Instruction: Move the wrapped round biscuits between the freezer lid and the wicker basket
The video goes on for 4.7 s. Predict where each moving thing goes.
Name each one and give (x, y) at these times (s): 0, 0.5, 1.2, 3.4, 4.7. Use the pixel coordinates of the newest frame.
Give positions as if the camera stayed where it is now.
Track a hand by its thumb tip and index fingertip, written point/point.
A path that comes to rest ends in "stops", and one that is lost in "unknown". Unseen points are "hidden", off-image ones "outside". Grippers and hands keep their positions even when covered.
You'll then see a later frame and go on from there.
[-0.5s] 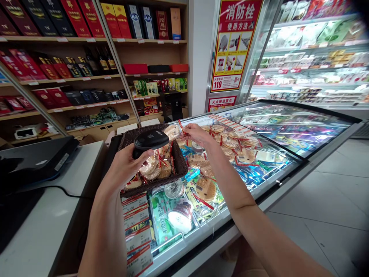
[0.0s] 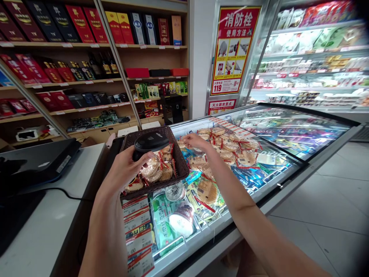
wrapped round biscuit pack: (198, 162) (193, 154) (184, 141) (170, 155) (170, 155)
wrapped round biscuit pack: hidden hidden hidden (219, 128) (172, 144)
left hand: (154, 153)/(146, 159) (156, 153)/(148, 159) (158, 153)/(148, 159) (161, 157)/(150, 161) (155, 153)/(147, 160)

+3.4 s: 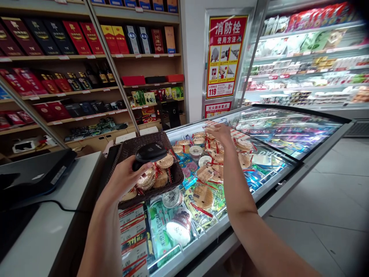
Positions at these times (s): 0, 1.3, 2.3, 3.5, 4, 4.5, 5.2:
black barcode scanner: (150, 153) (145, 151) (150, 154) (144, 153) (160, 160) (180, 168) (133, 186)
wrapped round biscuit pack: (212, 132) (165, 151) (168, 151) hidden hidden hidden hidden
wrapped round biscuit pack: (205, 173) (205, 173) (205, 173) hidden (206, 173) (204, 168) (158, 167)
left hand: (154, 165)/(144, 169) (146, 161)/(140, 168) (153, 165)/(144, 171) (147, 162)/(139, 171) (164, 171)/(156, 171) (184, 181)/(174, 176) (135, 203)/(123, 206)
right hand: (206, 130)/(215, 128) (163, 158)/(160, 146) unknown

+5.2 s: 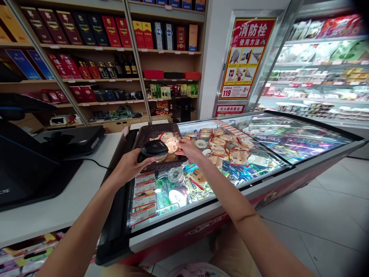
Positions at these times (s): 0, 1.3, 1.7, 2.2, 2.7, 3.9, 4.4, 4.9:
black barcode scanner: (155, 149) (180, 155) (178, 153) (163, 156) (142, 156) (181, 154) (177, 153) (171, 149)
wrapped round biscuit pack: hidden hidden (207, 150) (185, 149) (162, 151) (163, 148) (163, 148) hidden
left hand: (156, 158)/(146, 161) (181, 164)/(171, 164) (180, 160)/(170, 164) (164, 163)/(157, 168) (144, 164)/(137, 172) (182, 161)/(174, 164) (177, 160)/(169, 163) (175, 154)/(167, 159)

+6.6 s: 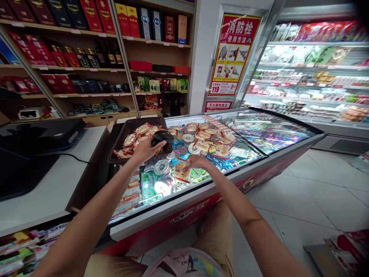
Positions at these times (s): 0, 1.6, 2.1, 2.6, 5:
black barcode scanner: (163, 138) (119, 140) (172, 135) (173, 137) (153, 109)
wrapped round biscuit pack: (182, 171) (149, 135) hidden hidden hidden
wrapped round biscuit pack: (222, 150) (222, 150) (223, 149) (211, 146) hidden
left hand: (166, 142)/(159, 149) (123, 146)/(119, 155) (174, 141)/(167, 146) (174, 142)/(167, 147) (158, 111)/(150, 117)
right hand: (184, 172)/(189, 165) (153, 134)/(155, 132) (220, 144)/(231, 144) (209, 142)/(212, 144) (175, 116)/(177, 114)

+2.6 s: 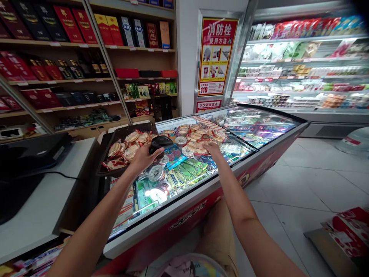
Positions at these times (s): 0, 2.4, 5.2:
black barcode scanner: (161, 142) (140, 117) (134, 118)
left hand: (163, 148)/(157, 153) (145, 118)/(138, 125) (139, 120)/(133, 129)
right hand: (200, 143)/(204, 145) (164, 120)/(166, 119) unknown

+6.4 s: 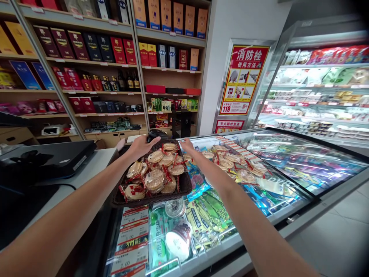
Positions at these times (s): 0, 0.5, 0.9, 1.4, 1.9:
black barcode scanner: (156, 135) (161, 136) (166, 137) (180, 138) (173, 138)
wrapped round biscuit pack: hidden (194, 152) (194, 152) (195, 142) (184, 138)
left hand: (161, 137)/(151, 148) (167, 139)/(156, 150) (172, 141)/(161, 150) (185, 142)/(173, 150) (176, 143)/(165, 149)

